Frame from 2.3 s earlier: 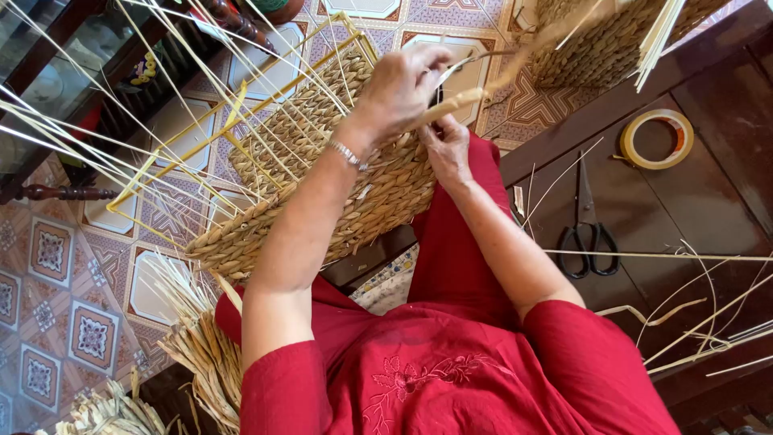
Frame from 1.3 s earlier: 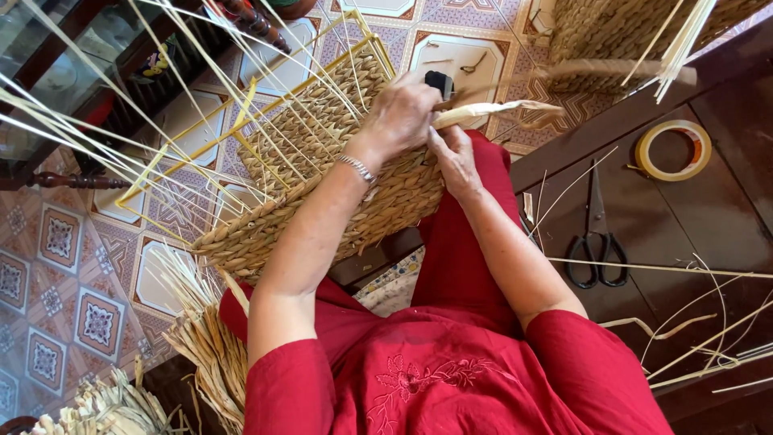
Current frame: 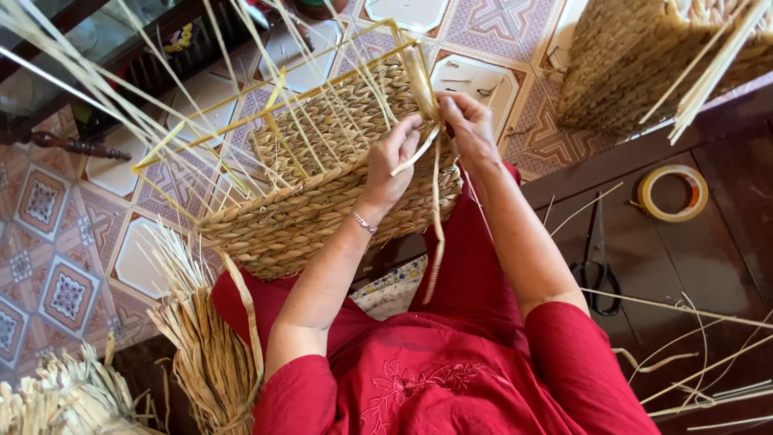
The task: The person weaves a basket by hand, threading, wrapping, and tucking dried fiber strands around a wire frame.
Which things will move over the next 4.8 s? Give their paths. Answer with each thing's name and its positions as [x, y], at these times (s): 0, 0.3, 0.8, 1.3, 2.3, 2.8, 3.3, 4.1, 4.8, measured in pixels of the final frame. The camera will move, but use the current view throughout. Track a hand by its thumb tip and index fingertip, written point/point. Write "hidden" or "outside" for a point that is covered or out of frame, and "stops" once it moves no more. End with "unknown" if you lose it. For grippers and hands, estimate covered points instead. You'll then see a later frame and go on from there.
woven basket with yellow wire frame: [320, 169] [311, 169] [301, 173] [311, 166] [306, 168] [305, 171] [306, 173] [349, 176] [315, 171]
thick dried fiber strand: [418, 79] [404, 91] [391, 99] [309, 221] [297, 216] [313, 257] [398, 207] [421, 224] [396, 220]
short thin dried fiber strand: [437, 224] [437, 224] [437, 224] [443, 220] [370, 120] [333, 160] [401, 141] [402, 178] [408, 132]
long tan dried fiber strand: [248, 308] [248, 308] [248, 308] [248, 308] [248, 308] [248, 308] [248, 308] [190, 286] [185, 270]
left hand: [416, 133]/[417, 114] [415, 117]/[398, 95] [397, 158]/[393, 150] [335, 190]/[356, 189] [419, 123]/[415, 114] [415, 176]/[403, 140] [375, 150]/[378, 143] [233, 271]/[229, 270] [356, 182]/[361, 154]
right hand: [442, 97]/[433, 94] [427, 112]/[425, 121] [420, 126]/[424, 108] [432, 106]/[432, 101] [434, 129]/[433, 124] [411, 128]/[412, 126] [431, 115]/[427, 114] [467, 124]/[462, 127] [445, 134]/[447, 130]

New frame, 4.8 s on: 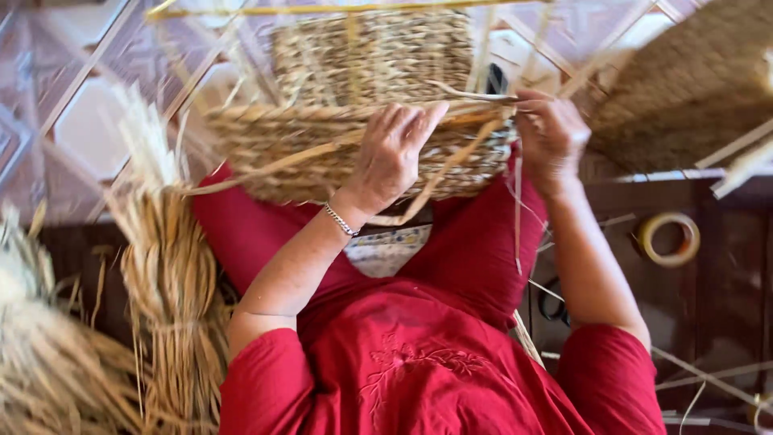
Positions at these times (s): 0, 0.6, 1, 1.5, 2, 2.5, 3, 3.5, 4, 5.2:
thick dried fiber strand: [432, 184] [434, 184] [418, 195] [373, 81] [400, 101] [317, 128] [307, 158] [309, 110] [314, 139] [415, 179]
short thin dried fiber strand: [471, 94] [496, 101] [484, 102] hidden hidden hidden hidden hidden hidden hidden
long tan dried fiber strand: [296, 158] [337, 127] [324, 129] [317, 128] [308, 162] [327, 175] [325, 171] [304, 134] [371, 11] [296, 139]
left hand: [421, 128]/[444, 98] [483, 114]/[476, 100] [472, 105]/[480, 94] [440, 87]/[444, 81] [477, 82]/[474, 80] [464, 144]/[468, 106] [397, 120]/[398, 109] [431, 109]/[436, 96] [447, 95]/[452, 78] [440, 111]/[429, 40]
right hand: [518, 109]/[524, 104] [505, 116]/[514, 114] [499, 86]/[507, 78] [484, 101]/[475, 86] [493, 94]/[489, 91] [484, 95]/[479, 98] [478, 84]/[494, 69] [469, 114]/[466, 101] [482, 101]/[483, 93] [468, 95]/[468, 93]

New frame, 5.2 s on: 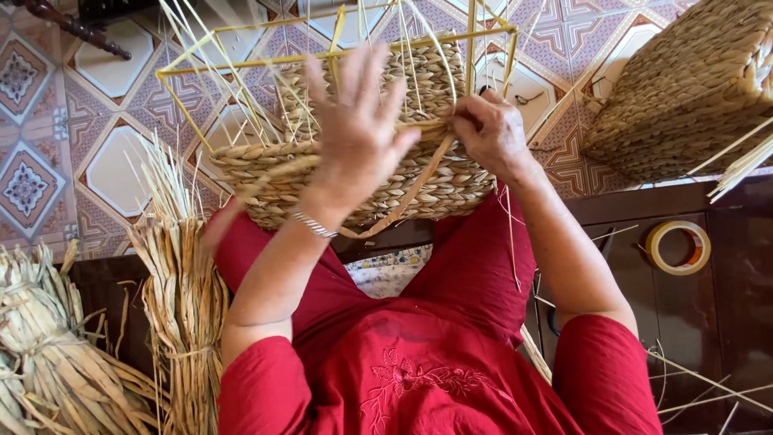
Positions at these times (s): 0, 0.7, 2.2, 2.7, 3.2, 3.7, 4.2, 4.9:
woven basket with yellow wire frame: [355, 124] [362, 125] [360, 131] [362, 125] [368, 124] stops
thick dried fiber strand: [405, 199] [446, 148] [403, 183] [405, 181] [345, 194] [323, 176] [403, 159] [401, 167]
long tan dried fiber strand: [284, 169] [310, 177] [286, 134] [367, 160] [306, 238] [257, 164] [212, 133] [309, 159]
left hand: [422, 135]/[401, 73] [434, 166]/[425, 143] [380, 144]/[372, 104] [371, 164]/[363, 167] [399, 171]/[404, 158] [418, 155]/[422, 140] [397, 118]/[406, 125] [378, 140]/[377, 137]
right hand: [450, 117]/[450, 116] [468, 103]/[475, 82] [434, 137]/[431, 129] [447, 113]/[450, 123] [444, 115]/[431, 109] [437, 125]/[440, 121] [435, 122]/[436, 115] [433, 117]/[431, 120]

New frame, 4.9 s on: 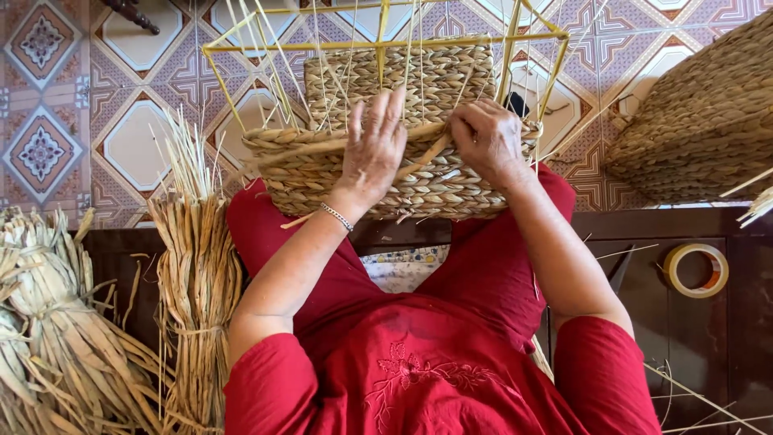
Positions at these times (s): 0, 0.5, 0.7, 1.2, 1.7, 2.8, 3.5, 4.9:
woven basket with yellow wire frame: [391, 118] [394, 120] [397, 118] [394, 125] [400, 121] [404, 123] stops
thick dried fiber strand: [417, 163] [405, 174] [429, 158] [417, 94] [364, 118] [424, 149] hidden hidden
long tan dried fiber strand: [326, 146] [304, 184] [316, 150] [316, 175] [343, 221] [355, 138] [250, 165] [393, 67]
left hand: [396, 134]/[395, 131] [388, 142]/[380, 137] [414, 185]/[409, 162] [429, 139]/[437, 122] [431, 165]/[431, 173] [412, 159]/[421, 142] [443, 95]/[442, 85] [409, 130]/[423, 123]
right hand: [455, 116]/[452, 119] [455, 112]/[460, 115] [446, 110]/[448, 107] [448, 126]/[449, 121] [446, 124]/[440, 119] [435, 129]/[430, 124] [443, 131]/[442, 126] [443, 119]/[447, 125]

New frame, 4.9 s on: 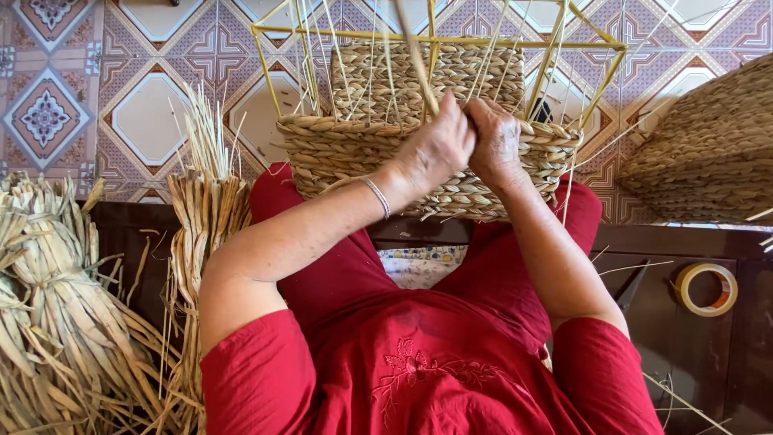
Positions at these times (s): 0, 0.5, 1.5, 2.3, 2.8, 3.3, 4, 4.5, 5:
thick dried fiber strand: hidden [411, 167] [419, 68] [433, 104] [422, 163] [368, 137] [394, 132] [413, 135] [414, 136]
long tan dried fiber strand: [417, 58] [305, 199] [298, 129] [303, 150] [325, 174] [311, 169] [287, 73] [358, 56] [405, 57]
left hand: [428, 123]/[443, 117] [381, 164]/[375, 168] [431, 139]/[433, 132] [435, 105]/[432, 92] [417, 151]/[414, 150] [372, 134]/[377, 139] [374, 127]/[379, 115] [403, 115]/[405, 110] [410, 94]/[413, 89]
right hand: [462, 114]/[466, 121] [452, 109]/[456, 114] [447, 118]/[449, 109] [452, 115]/[447, 101] [438, 111]/[444, 101] [438, 115]/[449, 96] [423, 148]/[417, 125] [431, 122]/[427, 110] [436, 118]/[437, 116]

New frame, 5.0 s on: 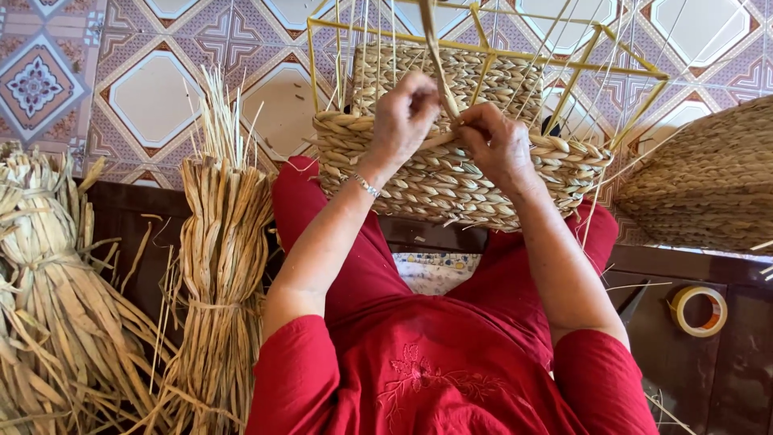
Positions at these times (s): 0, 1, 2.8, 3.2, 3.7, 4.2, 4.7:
woven basket with yellow wire frame: [461, 123] [466, 128] [435, 138] [438, 138] [455, 122] stops
thick dried fiber strand: [437, 140] [417, 168] [404, 166] [405, 162] [440, 147] [439, 147] [411, 140]
long tan dried fiber strand: [437, 60] [399, 140] [336, 129] [337, 129] [308, 119] [324, 107] [305, 109]
tapered dried fiber strand: hidden hidden [6, 409] [37, 281] [331, 133] [353, 119] [294, 128]
pale flat dried fiber strand: hidden hidden outside outside [375, 269] stops
left hand: [438, 97]/[440, 93] [371, 143]/[361, 138] outside [181, 218]/[186, 216] [441, 131]/[433, 126] [448, 139]/[444, 122] [382, 141]/[381, 137]
right hand: [462, 125]/[462, 122] [467, 126]/[465, 124] [450, 131]/[450, 131] [451, 131]/[448, 132] [454, 145]/[457, 142] [457, 123]/[462, 119] [438, 126]/[434, 119]

